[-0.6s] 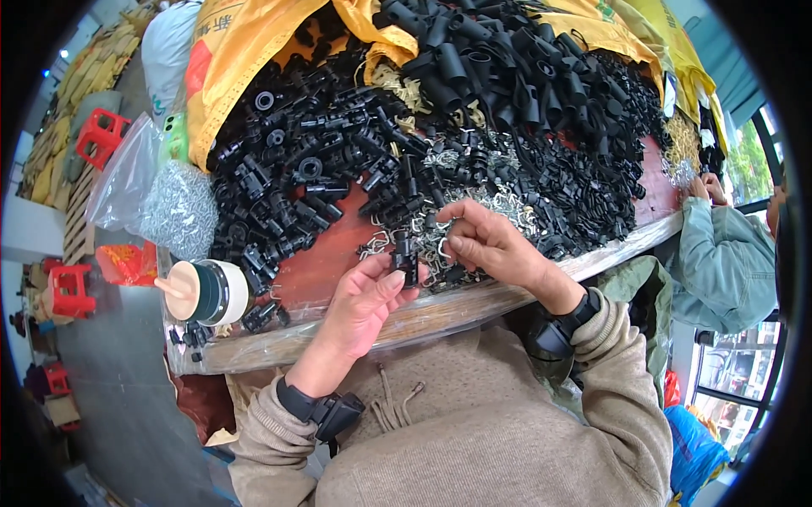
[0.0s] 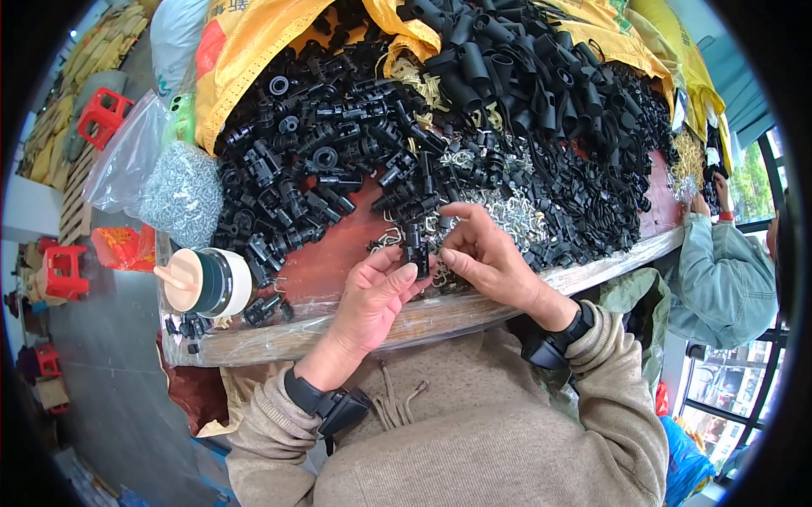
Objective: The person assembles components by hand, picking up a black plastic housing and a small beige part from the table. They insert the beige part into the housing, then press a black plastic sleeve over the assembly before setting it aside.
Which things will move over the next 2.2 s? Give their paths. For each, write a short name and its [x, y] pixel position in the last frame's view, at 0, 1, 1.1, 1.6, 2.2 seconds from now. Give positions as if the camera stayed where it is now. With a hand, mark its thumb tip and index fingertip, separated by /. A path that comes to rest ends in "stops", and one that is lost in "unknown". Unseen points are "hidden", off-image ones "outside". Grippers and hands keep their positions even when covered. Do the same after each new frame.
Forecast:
black plastic housing: [416, 250] [419, 249] [427, 252] [429, 257] [430, 260]
small beige clip: hidden [453, 248] [442, 261] [430, 273] [430, 283]
left hand: [409, 269]/[419, 247] [408, 265]/[421, 249] [409, 265]/[426, 255] [415, 275]/[432, 261] [418, 281]/[434, 264]
right hand: [445, 256]/[442, 219] [461, 246]/[463, 205] [450, 263]/[456, 212] [446, 276]/[446, 227] [444, 285]/[441, 231]

